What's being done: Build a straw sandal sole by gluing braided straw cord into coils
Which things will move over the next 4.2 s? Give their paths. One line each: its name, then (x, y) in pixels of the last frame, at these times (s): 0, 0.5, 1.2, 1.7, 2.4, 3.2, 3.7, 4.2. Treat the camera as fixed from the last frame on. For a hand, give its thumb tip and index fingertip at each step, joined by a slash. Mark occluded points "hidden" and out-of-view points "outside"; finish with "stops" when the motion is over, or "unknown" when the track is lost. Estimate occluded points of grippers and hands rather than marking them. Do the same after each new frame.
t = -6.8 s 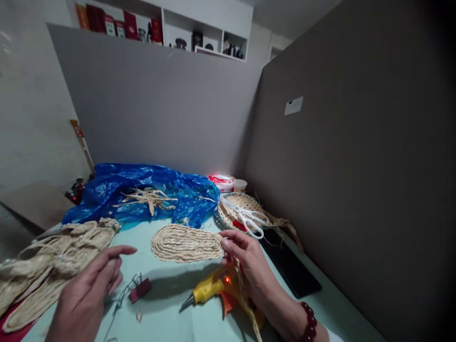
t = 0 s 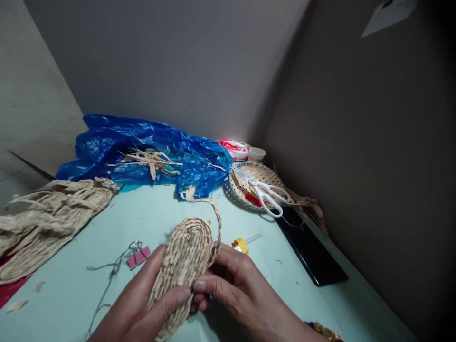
coiled straw sole with braided cord tail: (182, 271) (176, 270) (175, 271) (173, 272) (175, 271) (184, 275) (163, 268) (170, 274)
right hand: (188, 280)/(192, 291) (198, 267)/(201, 275) (198, 269)/(206, 271) (196, 278)/(205, 272) (192, 290)/(204, 273) (221, 233)/(221, 245) (228, 230)/(230, 231) (183, 282)/(192, 283)

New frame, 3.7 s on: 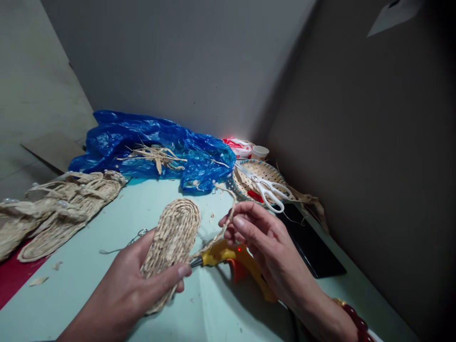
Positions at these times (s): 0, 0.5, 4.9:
coiled straw sole with braided cord tail: (172, 250) (178, 256) (276, 274)
left hand: (195, 255)/(185, 253) (199, 258)/(196, 240) unknown
right hand: (232, 217)/(233, 219) (191, 260)/(197, 264) (282, 250)/(255, 251)

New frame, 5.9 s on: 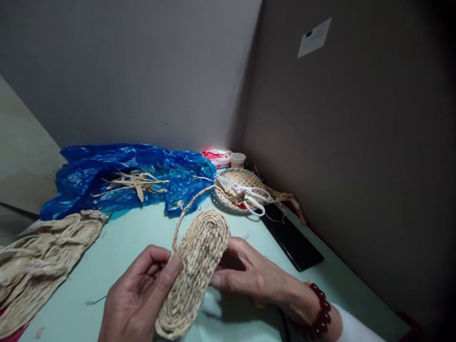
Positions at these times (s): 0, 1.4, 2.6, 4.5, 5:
coiled straw sole with braided cord tail: (194, 271) (204, 267) (160, 252) stops
left hand: (183, 258)/(178, 267) (189, 256)/(186, 262) (156, 259)/(152, 256) (146, 261)/(145, 257) (152, 262)/(149, 262)
right hand: (206, 295)/(185, 267) (195, 268)/(192, 266) (216, 274)/(206, 264) unknown

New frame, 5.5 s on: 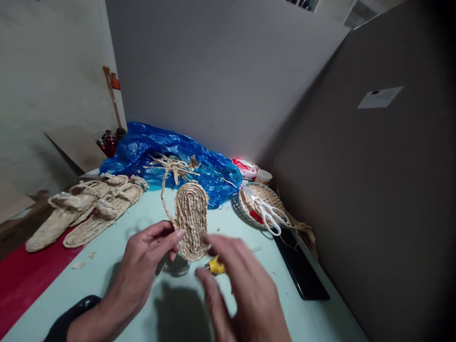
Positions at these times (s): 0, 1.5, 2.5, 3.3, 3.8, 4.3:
coiled straw sole with braided cord tail: (191, 220) (197, 237) (218, 215) (170, 224) (192, 227) (204, 229)
left hand: (190, 231)/(181, 234) (198, 245)/(186, 248) (205, 262)/(204, 242) (183, 216)/(174, 210) (201, 239)/(188, 211) unknown
right hand: (204, 258)/(200, 234) (196, 233)/(201, 252) (229, 218)/(216, 219) (198, 255)/(185, 243) (206, 257)/(205, 257) (215, 246)/(214, 254)

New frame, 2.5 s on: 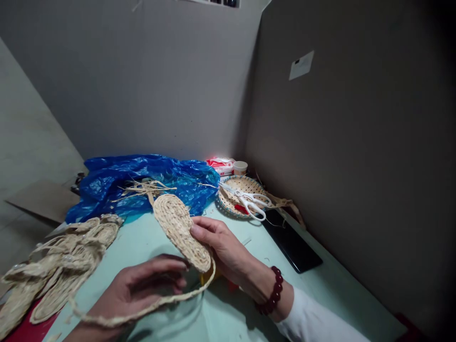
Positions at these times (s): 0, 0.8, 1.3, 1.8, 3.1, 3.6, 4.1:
coiled straw sole with braided cord tail: (181, 231) (137, 257) (162, 252) (173, 249) (176, 260) (174, 263) (173, 265)
left hand: (173, 287)/(177, 262) (147, 244)/(143, 239) (171, 261)/(161, 234) unknown
right hand: (187, 232)/(185, 233) (164, 282)/(161, 270) (176, 280)/(181, 278) (185, 264)/(192, 270) (183, 270)/(190, 275) (182, 283)/(193, 269) (183, 280)/(191, 270)

